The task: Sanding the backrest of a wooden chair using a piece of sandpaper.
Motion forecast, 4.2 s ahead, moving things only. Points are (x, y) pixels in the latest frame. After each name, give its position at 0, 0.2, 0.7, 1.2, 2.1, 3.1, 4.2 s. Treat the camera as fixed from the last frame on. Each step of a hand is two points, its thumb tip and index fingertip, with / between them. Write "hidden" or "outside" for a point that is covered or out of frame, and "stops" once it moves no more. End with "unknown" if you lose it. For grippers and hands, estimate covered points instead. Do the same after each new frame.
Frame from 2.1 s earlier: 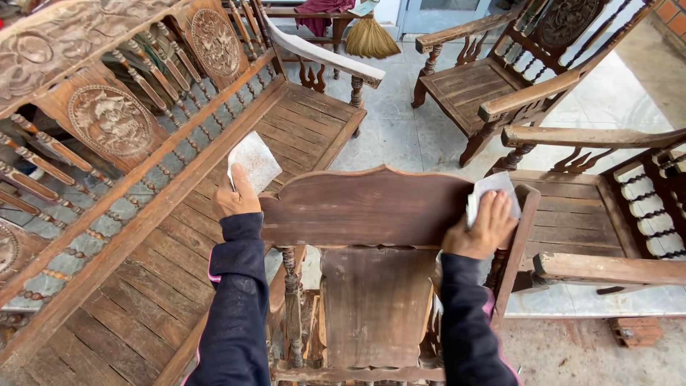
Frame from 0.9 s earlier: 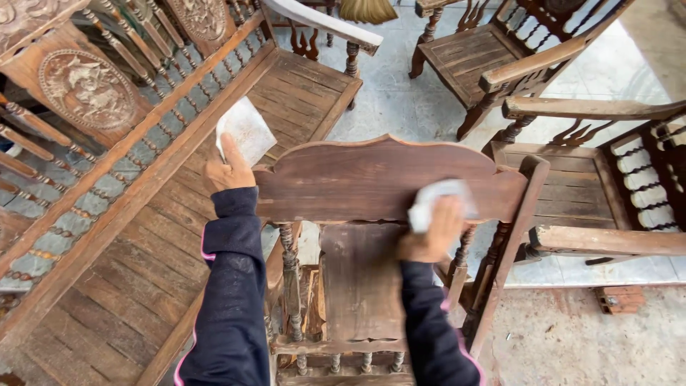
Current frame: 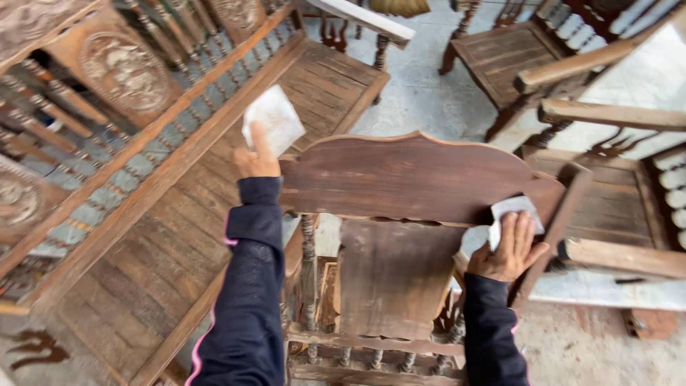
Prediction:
small folded sandpaper piece: (514, 220) (392, 205) (375, 301) (357, 279) (350, 310) (389, 341) (419, 339)
large dusty white sandpaper sheet: (273, 121) (278, 123) (271, 125) (280, 134) (280, 137) (272, 125) (271, 121)
right hand: (475, 233)/(501, 214) (390, 226)/(393, 200) (383, 306)/(369, 287) (363, 291)/(350, 271) (359, 317)/(347, 301) (398, 346)/(384, 327) (421, 341)/(420, 322)

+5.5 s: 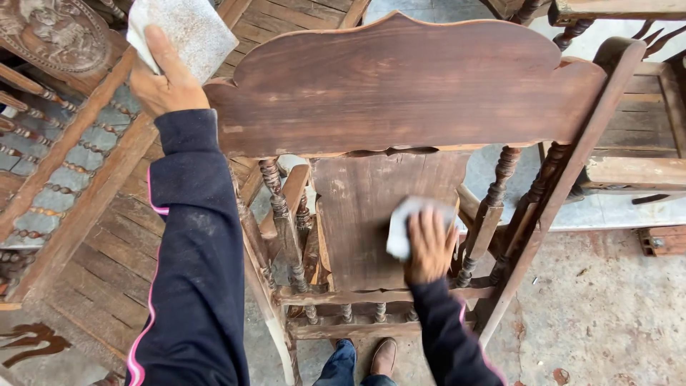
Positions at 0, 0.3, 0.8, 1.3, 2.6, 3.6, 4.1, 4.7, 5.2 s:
small folded sandpaper piece: (419, 226) (396, 265) (364, 216) (332, 210) (346, 304) (431, 234) (494, 261) (500, 221) (488, 260)
large dusty white sandpaper sheet: (183, 35) (202, 54) (221, 62) (222, 64) (206, 49) (185, 28) (181, 29) (175, 38) (173, 30)
left hand: (152, 31)/(170, 38) (164, 38)/(173, 49) (174, 51)/(194, 75) (172, 51)/(190, 75) (165, 47)/(181, 46) (162, 46)/(140, 42) (153, 46)/(138, 54) (149, 48)/(143, 53) (149, 39)/(139, 47)
right hand: (417, 243)/(415, 216) (400, 276)/(392, 250) (367, 233)/(351, 213) (337, 233)/(318, 213) (356, 306)/(337, 288) (436, 252)/(431, 224) (488, 271)/(501, 251) (470, 235)/(503, 214) (480, 262)/(493, 242)

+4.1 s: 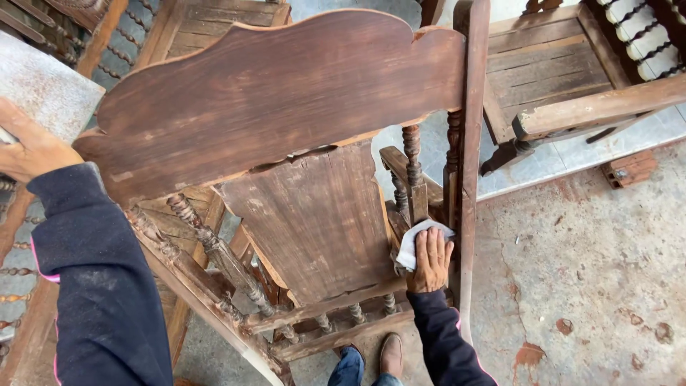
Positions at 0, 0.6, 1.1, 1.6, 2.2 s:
small folded sandpaper piece: (422, 243) (410, 204) (417, 243) (411, 224) (462, 243)
large dusty white sandpaper sheet: (45, 91) (41, 101) (30, 95) (32, 94) (33, 100)
left hand: (12, 115)/(5, 126) (8, 118)/(11, 123) outside (2, 115)/outside (7, 126)/(3, 125)
right hand: (420, 254)/(426, 232) (387, 225)/(411, 197) (412, 247)/(417, 225) (397, 237)/(411, 212) (455, 256)/(471, 234)

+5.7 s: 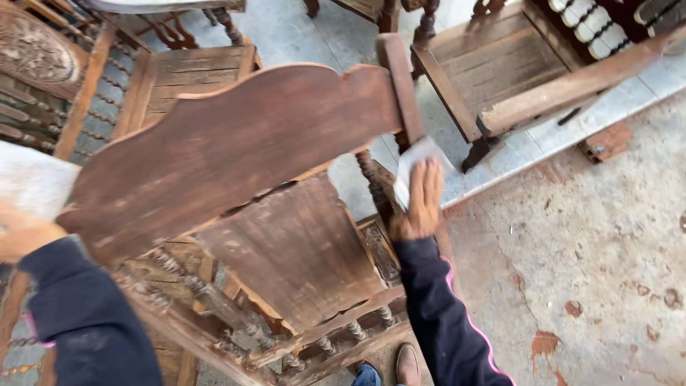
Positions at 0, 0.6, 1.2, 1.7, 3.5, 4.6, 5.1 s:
small folded sandpaper piece: (422, 172) (333, 269) (336, 279) (315, 319) (215, 233) (278, 271) (277, 255)
large dusty white sandpaper sheet: (32, 182) outside (43, 142) (23, 140) outside outside outside
left hand: (4, 203)/(7, 221) outside outside/(5, 162) outside outside outside outside
right hand: (411, 201)/(423, 163) (338, 281)/(324, 258) (347, 280)/(325, 266) (326, 316)/(303, 309) (237, 249)/(200, 240) (288, 272)/(262, 266) (287, 261)/(264, 250)

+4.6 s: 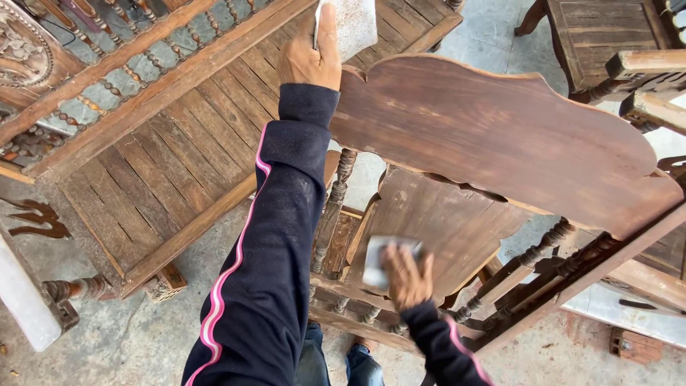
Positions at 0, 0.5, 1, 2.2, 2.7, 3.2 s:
small folded sandpaper piece: (391, 262) (405, 251) (441, 227) (450, 283) (478, 298) outside
large dusty white sandpaper sheet: (349, 24) (347, 30) (347, 28) (346, 33) (353, 16) (445, 181)
left hand: (326, 16)/(328, 17) (322, 20)/(324, 28) (322, 15)/(323, 26) (323, 17)/(322, 33) (334, 16)/(328, 15) (445, 196)/(461, 174)
right hand: (395, 267)/(384, 250) (405, 260)/(402, 241) (445, 243)/(434, 217) (443, 292)/(456, 266) (488, 312)/(488, 289) outside

